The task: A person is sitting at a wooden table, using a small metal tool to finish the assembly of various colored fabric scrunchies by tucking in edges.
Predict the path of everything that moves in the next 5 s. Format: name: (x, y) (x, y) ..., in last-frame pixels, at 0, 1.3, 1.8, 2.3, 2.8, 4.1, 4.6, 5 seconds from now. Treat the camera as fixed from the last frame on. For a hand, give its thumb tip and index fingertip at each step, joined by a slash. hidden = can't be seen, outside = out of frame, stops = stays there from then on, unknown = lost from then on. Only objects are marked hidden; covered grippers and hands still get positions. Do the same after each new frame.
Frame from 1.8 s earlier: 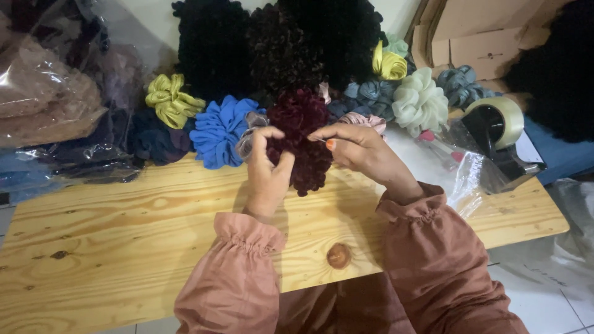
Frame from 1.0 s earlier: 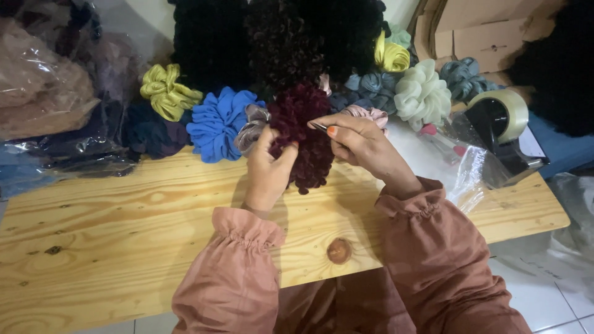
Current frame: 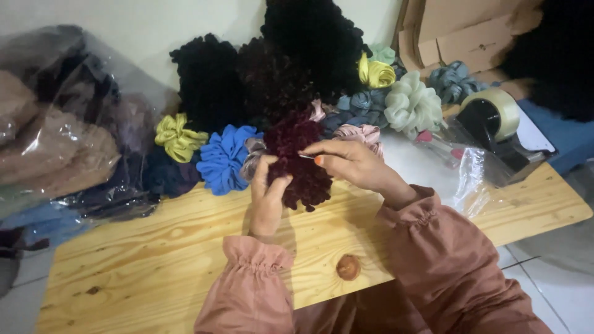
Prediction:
left hand: (286, 173)/(279, 160) (291, 166)/(275, 172) (296, 169)/(282, 154) (285, 169)/(268, 154) (284, 173)/(283, 158) (276, 159)/(274, 181) (296, 168)/(276, 164) (293, 175)/(281, 166)

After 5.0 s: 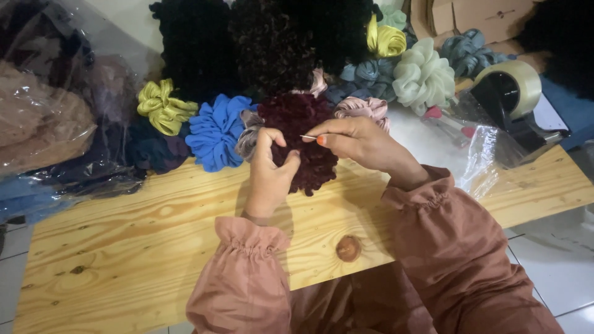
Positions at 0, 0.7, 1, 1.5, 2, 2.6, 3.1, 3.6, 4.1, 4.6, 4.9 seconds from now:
small thin metal tool: (309, 137) (308, 141) (306, 142) (304, 142) (306, 136) (308, 141) (307, 156) (308, 144) (310, 137) (315, 136) (303, 154)
left hand: (292, 151)/(280, 141) (289, 143)/(276, 144) (287, 147)/(279, 139) (290, 148)/(275, 131) (293, 148)/(280, 125) (290, 152)/(276, 111) (273, 133)/(277, 124) (290, 140)/(276, 136) (288, 142)/(269, 131) (282, 144)/(274, 134) (279, 133)/(279, 139)
right hand: (322, 137)/(305, 137) (317, 140)/(297, 134) (317, 142)/(296, 135) (316, 143)/(293, 131) (318, 139)/(303, 133) (318, 140)/(297, 124) (318, 154)/(297, 137) (318, 143)/(299, 137) (324, 140)/(308, 129) (327, 139)/(305, 127) (315, 155)/(294, 140)

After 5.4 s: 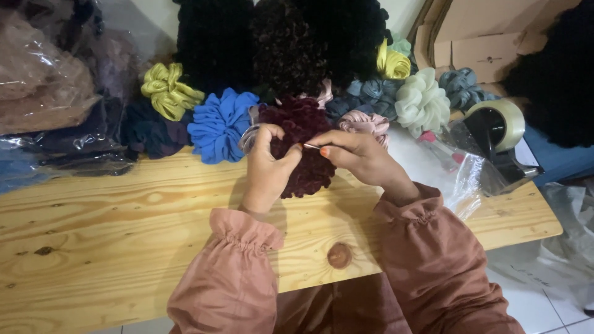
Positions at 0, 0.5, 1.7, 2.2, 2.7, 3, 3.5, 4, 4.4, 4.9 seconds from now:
small thin metal tool: (313, 147) (329, 140) (319, 143) (316, 139) (319, 140) (314, 153) (328, 134) (320, 143) (323, 139) (321, 152)
left hand: (301, 145)/(284, 134) (293, 141)/(283, 117) (297, 152)/(290, 140) (298, 155)/(293, 143) (297, 156)/(292, 146) (280, 133)/(284, 154) (291, 144)/(280, 138) (290, 146)/(280, 128) (292, 149)/(293, 129) (285, 138)/(293, 145)
right hand: (321, 147)/(305, 142) (338, 146)/(319, 131) (330, 145)/(311, 133) (328, 144)/(313, 135) (334, 143)/(314, 133) (326, 155)/(305, 141) (339, 141)/(322, 121) (331, 147)/(316, 129) (332, 142)/(317, 131) (332, 146)/(313, 136)

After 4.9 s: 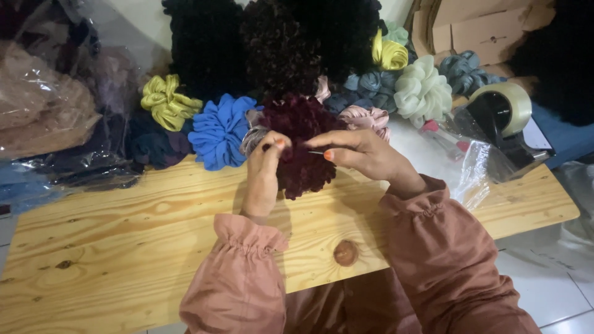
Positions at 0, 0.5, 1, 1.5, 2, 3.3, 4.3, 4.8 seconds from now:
burgundy ruffled scrunchie: (299, 145) (301, 143) (297, 142) (300, 143) (299, 142) (300, 146) (309, 152) (306, 157)
small thin metal tool: (316, 152) (311, 143) (317, 137) (312, 140) (314, 137) (316, 136) (318, 142) (313, 153)
left hand: (281, 140)/(289, 146) (312, 157)/(300, 150) (303, 151)/(289, 144) (308, 151)/(295, 150) (307, 154)/(289, 144) (309, 158)/(286, 136) (308, 171)/(304, 152) (300, 177)/(298, 164)
right hand: (327, 145)/(307, 136) (322, 146)/(304, 137) (327, 140)/(311, 132) (321, 142)/(305, 132) (324, 140)/(308, 133) (329, 143)/(315, 114) (330, 145)/(314, 137) (325, 156)/(310, 152)

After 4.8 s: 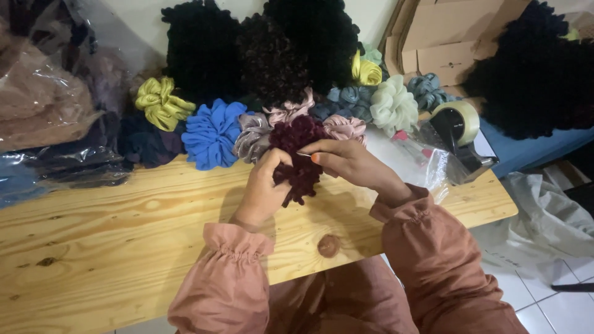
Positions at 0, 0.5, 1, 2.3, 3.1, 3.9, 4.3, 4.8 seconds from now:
left hand: (290, 177)/(289, 164) (288, 173)/(285, 167) (285, 157)/(273, 162) (283, 165)/(264, 127) (280, 159)/(271, 132) (278, 163)/(272, 134) (276, 166)/(274, 150) (278, 156)/(274, 136)
right hand: (315, 157)/(301, 153) (315, 151)/(303, 145) (313, 163)/(298, 153) (303, 159)/(289, 150) (303, 160)/(288, 152) (317, 154)/(303, 148) (315, 157)/(299, 148) (309, 161)/(293, 151)

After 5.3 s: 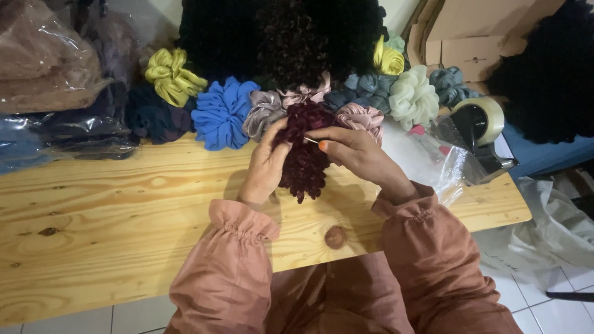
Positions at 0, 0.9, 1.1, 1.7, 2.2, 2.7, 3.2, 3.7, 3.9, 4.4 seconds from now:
burgundy ruffled scrunchie: (305, 148) (307, 147) (307, 148) (308, 148) (307, 146) (306, 145) (306, 145) (299, 142) (301, 143) (303, 118)
small thin metal tool: (312, 140) (319, 139) (318, 143) (314, 143) (322, 150) (326, 149) (315, 144) (328, 138) (322, 140) (320, 112)
left hand: (287, 141)/(291, 117) (296, 150)/(303, 146) (303, 146)/(299, 154) (311, 153)/(297, 152) (302, 146)/(291, 140) (303, 145)/(290, 139) (310, 155)/(295, 144) (298, 143)/(271, 106) (300, 145)/(286, 111) (304, 110)/(285, 109)
right hand: (322, 144)/(307, 134) (332, 143)/(315, 133) (329, 145)/(313, 133) (328, 148)/(312, 139) (334, 153)/(319, 145) (340, 152)/(323, 144) (327, 148)/(310, 139) (337, 141)/(322, 132) (334, 144)/(318, 129) (329, 117)/(314, 108)

